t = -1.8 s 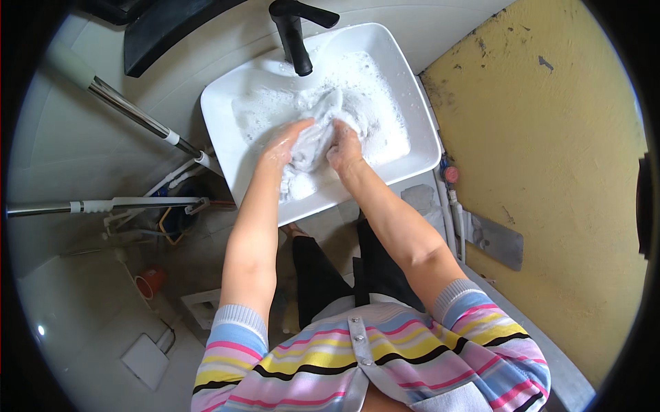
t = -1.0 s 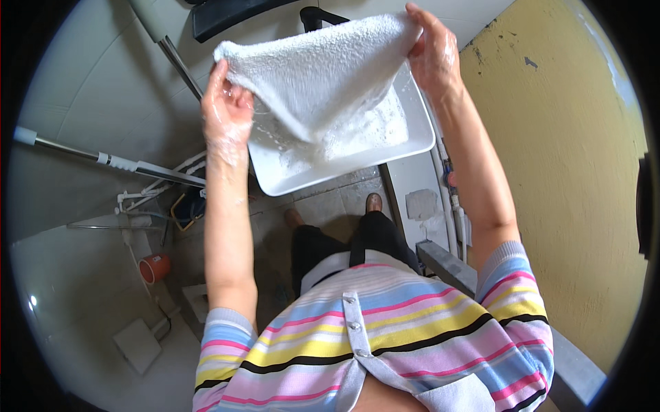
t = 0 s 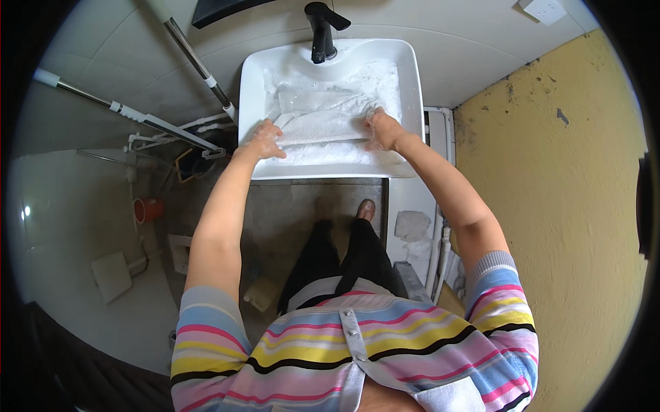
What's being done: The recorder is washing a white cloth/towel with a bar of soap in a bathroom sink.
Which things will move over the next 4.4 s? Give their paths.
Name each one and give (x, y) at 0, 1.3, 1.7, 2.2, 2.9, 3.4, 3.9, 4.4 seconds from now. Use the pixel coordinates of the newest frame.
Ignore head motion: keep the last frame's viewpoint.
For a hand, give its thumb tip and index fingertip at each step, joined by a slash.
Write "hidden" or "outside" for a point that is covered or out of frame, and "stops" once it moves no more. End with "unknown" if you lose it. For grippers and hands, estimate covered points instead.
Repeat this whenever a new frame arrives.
white towel: (324, 118) (323, 116) (328, 120) (323, 120) (302, 110) (318, 124) (324, 123) (302, 117)
left hand: (282, 146)/(278, 134) (267, 115)/(268, 109) (292, 128)/(288, 106) (303, 110)/(289, 104) (297, 87)/(310, 101) (286, 102)/(273, 103) (299, 134)/(293, 105) (269, 108)/(297, 102)
right hand: (370, 136)/(370, 125) (389, 119)/(388, 114) (359, 121)/(370, 96) (343, 123)/(341, 106) (290, 120)/(305, 104) (355, 99)/(362, 90) (346, 140)/(342, 112) (298, 102)/(299, 99)

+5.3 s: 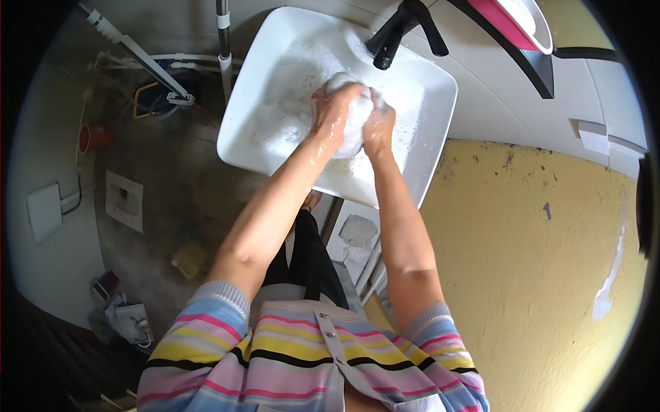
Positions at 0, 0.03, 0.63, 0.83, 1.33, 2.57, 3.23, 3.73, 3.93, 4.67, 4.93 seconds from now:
white towel: (354, 111) (352, 112) (330, 113) (315, 114) (319, 107) (333, 104) (319, 100) (330, 103) (333, 106) (329, 106) (342, 107)
left hand: (338, 75)/(338, 78) (341, 76)/(338, 77) (315, 120)/(313, 85) (300, 118)/(304, 89) (295, 60)/(311, 71) (309, 116)/(299, 76) (297, 66)/(295, 76) (350, 99)/(344, 89) (338, 81)/(329, 79) (292, 110)/(310, 82) (319, 103)/(340, 87)
right hand: (350, 94)/(354, 99) (357, 94)/(352, 103) (342, 137)/(352, 103) (347, 145)/(342, 112) (312, 138)/(326, 91) (355, 131)/(367, 99) (310, 125)/(327, 90) (314, 108)/(330, 97) (345, 95)/(352, 102) (356, 142)/(352, 107) (325, 136)/(354, 86)

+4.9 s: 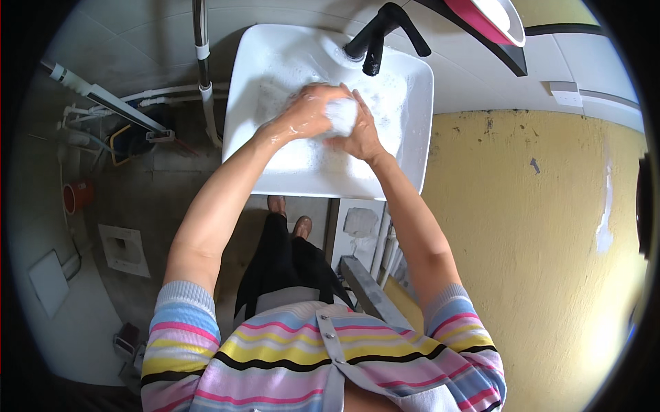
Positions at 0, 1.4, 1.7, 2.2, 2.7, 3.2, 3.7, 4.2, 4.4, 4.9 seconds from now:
white towel: (340, 113) (362, 115) (378, 104) (414, 126) (362, 107) (331, 134) (315, 137) (335, 132) (357, 126) (334, 134)
black faucet lever: (412, 33) (412, 33) (412, 33) (412, 33) (412, 33) (407, 19) stops
left hand: (319, 114)/(337, 95) (344, 94)/(356, 87) (375, 91)/(378, 91) (399, 123)/(394, 113) (346, 80)/(352, 78) (302, 103)/(308, 102) (287, 111)/(292, 109) (307, 105)/(312, 104) (329, 98)/(334, 97) (311, 108)/(315, 107)
right hand: (328, 142)/(347, 90) (381, 106)/(379, 101) (387, 91)/(361, 88) (393, 91)/(377, 92) (387, 85)/(385, 86) (411, 45)/(404, 39) (352, 66)/(349, 85) (353, 62)/(337, 75) (400, 59)/(374, 61) (375, 71)/(360, 63)

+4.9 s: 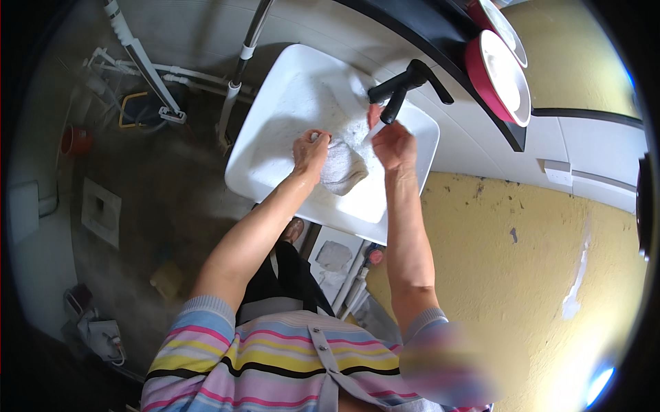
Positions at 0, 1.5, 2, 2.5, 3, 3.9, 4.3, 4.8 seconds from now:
white towel: (341, 167) (328, 163) (356, 143) (348, 139) (324, 140) (343, 136) (357, 141) (345, 146)
left hand: (328, 136)/(331, 137) (310, 129)/(314, 129) (343, 116)/(345, 118) (339, 116)/(353, 124) (321, 108)/(325, 108) (338, 110)/(343, 107) (361, 124)/(343, 111) (353, 114)/(357, 115)
right hand: (396, 120)/(384, 109) (364, 133)/(355, 134) (371, 166)/(381, 150) (348, 143)/(363, 129) (332, 171)/(339, 151) (373, 149)/(362, 143) (369, 147)/(373, 136) (364, 131)/(373, 121)

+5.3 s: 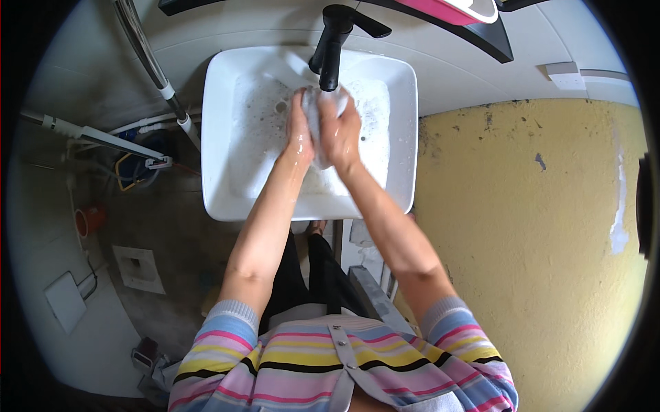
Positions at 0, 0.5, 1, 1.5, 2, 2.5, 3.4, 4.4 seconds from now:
white towel: (320, 115) (329, 114) (330, 113) (299, 122) (308, 117) (275, 99) (309, 127) (289, 121)
left hand: (295, 89)/(322, 96) (252, 97)/(278, 86) (269, 91)/(293, 84) (277, 95)/(307, 98) (292, 88)/(309, 90) (230, 81)/(254, 57) (293, 90)/(310, 98) (242, 95)/(254, 95)
right hand: (319, 101)/(329, 87) (397, 92)/(372, 75) (365, 102)/(349, 93) (305, 128)/(312, 109) (322, 103)/(322, 101) (311, 118)/(288, 111) (294, 120)/(314, 116) (336, 89)/(317, 97)

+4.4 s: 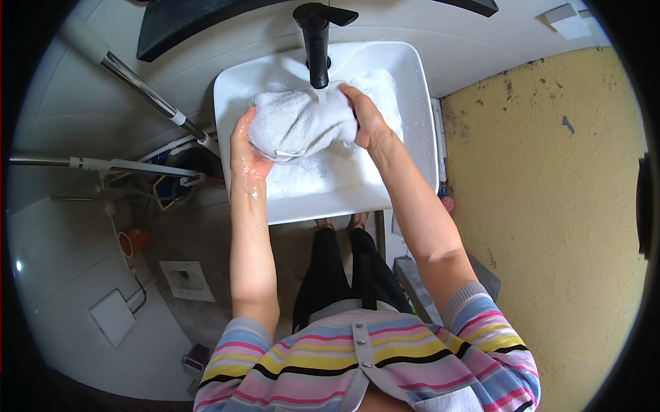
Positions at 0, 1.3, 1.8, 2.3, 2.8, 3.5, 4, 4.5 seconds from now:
white towel: (302, 123) (255, 91) (276, 112) (336, 116) (352, 101) (319, 121) (259, 115) (290, 108)
left hand: (251, 107)/(265, 104) (195, 99)/(223, 47) (179, 125)/(176, 117) (246, 108)/(262, 81) (288, 107)/(310, 92) (287, 101)/(305, 95) (201, 99)/(231, 78) (222, 116)/(245, 103)
right hand: (341, 84)/(327, 96) (305, 168)/(299, 165) (361, 80)/(330, 67) (422, 86)/(383, 64) (414, 72)/(398, 57) (337, 79)/(326, 88) (343, 97)/(324, 98) (360, 78)/(332, 76)

